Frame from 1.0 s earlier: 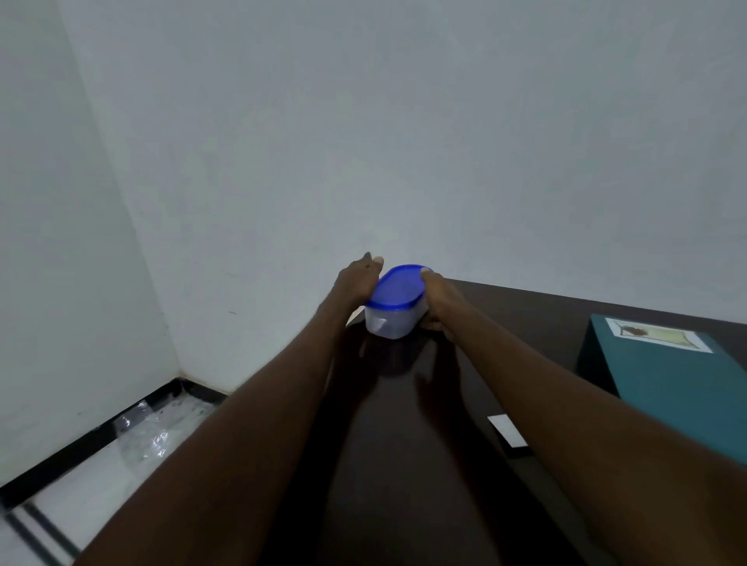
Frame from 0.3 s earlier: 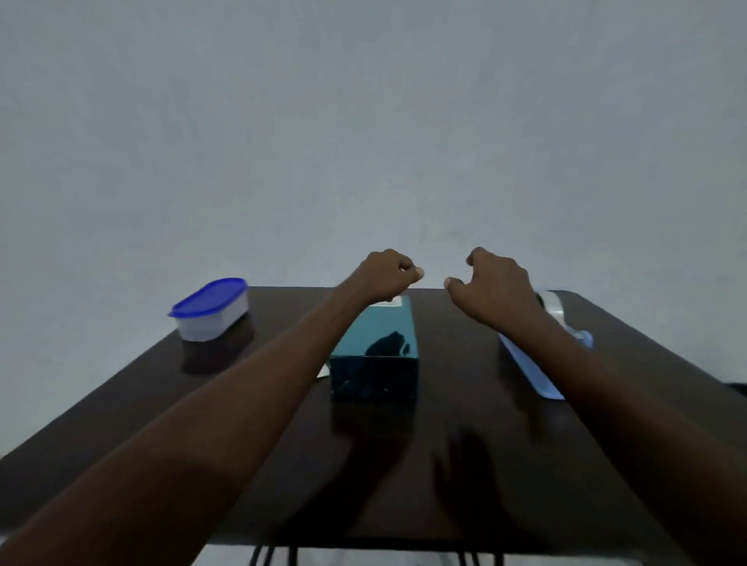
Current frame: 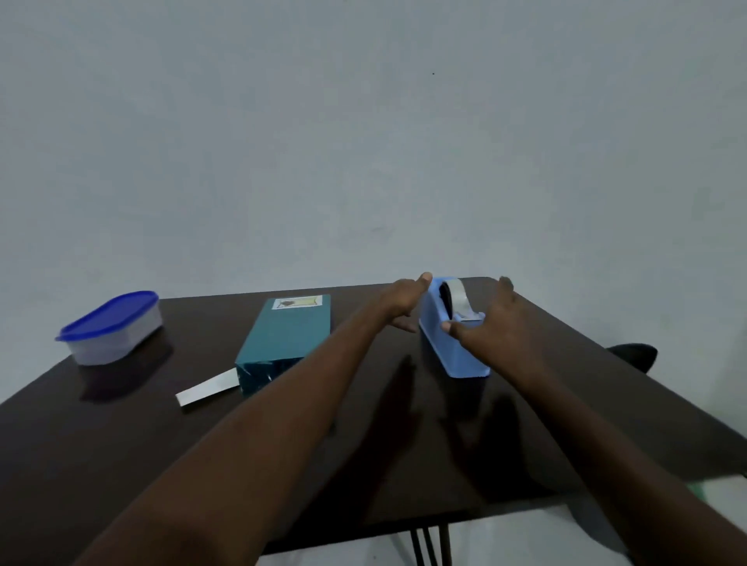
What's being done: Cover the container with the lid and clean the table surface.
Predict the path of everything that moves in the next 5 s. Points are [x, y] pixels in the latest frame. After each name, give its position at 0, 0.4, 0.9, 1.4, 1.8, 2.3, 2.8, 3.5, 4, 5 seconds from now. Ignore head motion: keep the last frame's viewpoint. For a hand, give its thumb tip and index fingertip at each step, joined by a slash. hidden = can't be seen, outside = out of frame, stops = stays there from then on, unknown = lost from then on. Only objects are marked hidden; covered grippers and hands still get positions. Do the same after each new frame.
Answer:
light blue tape dispenser: [452, 328] [463, 327] [540, 316] [530, 314] stops
teal gift-wrapped box: [284, 340] [284, 340] [284, 340] [284, 340] [284, 340] [310, 324] [325, 296] stops
white paper strip: [208, 387] [208, 387] [208, 387] [208, 387] [208, 387] [208, 387] [208, 387] [220, 365] [202, 186] outside
left hand: [431, 273]/[416, 287] [443, 264]/[439, 300] [518, 264]/[516, 289] [463, 248]/[475, 281] [340, 279]/[335, 285] [301, 315]/[295, 320] [309, 272]/[311, 273] [222, 356]/[223, 350] [185, 163]/[193, 165] outside
right hand: [445, 323]/[492, 295] [453, 330]/[477, 335] [545, 320]/[573, 330] [533, 272]/[564, 251] [345, 324]/[371, 279] [302, 346]/[325, 303] [317, 307]/[333, 274] [240, 356]/[245, 357] [208, 182]/[208, 187] outside/[712, 1]

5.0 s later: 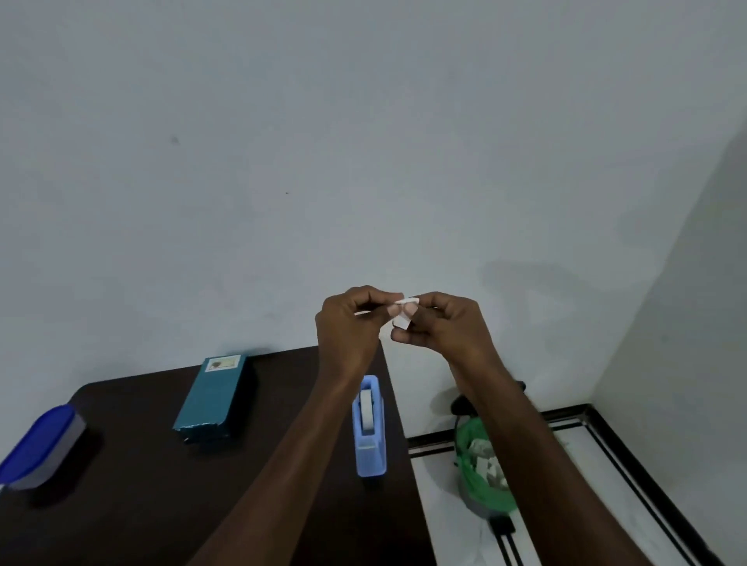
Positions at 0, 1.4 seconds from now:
white paper strip: [405, 310] [540, 323]
left hand: [398, 305]/[401, 300] [533, 329]/[535, 320]
right hand: [407, 305]/[402, 308] [540, 331]/[539, 330]

